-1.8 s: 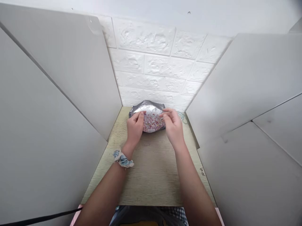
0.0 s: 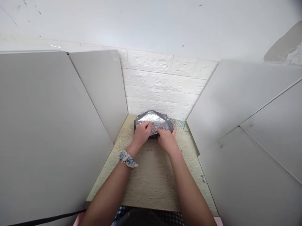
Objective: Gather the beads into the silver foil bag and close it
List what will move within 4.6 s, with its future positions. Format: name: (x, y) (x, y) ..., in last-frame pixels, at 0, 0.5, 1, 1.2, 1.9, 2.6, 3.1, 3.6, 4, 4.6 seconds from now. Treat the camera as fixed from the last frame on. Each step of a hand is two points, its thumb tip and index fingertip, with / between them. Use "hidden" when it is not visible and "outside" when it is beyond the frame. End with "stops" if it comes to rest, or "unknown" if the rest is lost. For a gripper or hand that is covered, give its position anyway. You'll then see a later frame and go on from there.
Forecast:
left hand: (152, 123)/(154, 125) (149, 121)/(152, 124) (149, 124)/(153, 127) (148, 123)/(151, 127) (146, 122)/(149, 124) (145, 123)/(145, 122) (150, 121)/(148, 125) (145, 119)/(145, 125) (144, 122)/(144, 125) (160, 131)/(159, 135)
right hand: (161, 136)/(156, 134) (156, 128)/(154, 130) (153, 128)/(150, 128) (152, 129)/(149, 130) (154, 130)/(150, 131) (152, 131)/(148, 131) (148, 135)/(146, 137) (153, 128)/(151, 126) (140, 128)/(139, 128) (168, 122)/(171, 119)

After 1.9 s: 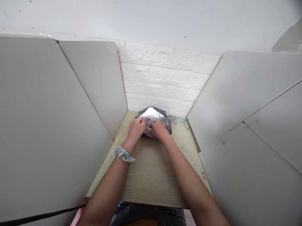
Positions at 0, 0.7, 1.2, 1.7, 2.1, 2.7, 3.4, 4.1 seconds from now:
left hand: (146, 118)/(148, 121) (145, 119)/(144, 119) (149, 118)/(148, 121) (144, 116)/(144, 121) (143, 119)/(144, 121) (159, 127)/(159, 132) (148, 131)/(147, 134) (144, 122)/(144, 125)
right hand: (154, 127)/(150, 128) (152, 128)/(148, 127) (147, 132)/(146, 134) (153, 125)/(151, 123) (140, 124)/(139, 125) (168, 118)/(171, 115) (162, 128)/(165, 131) (166, 120)/(164, 124)

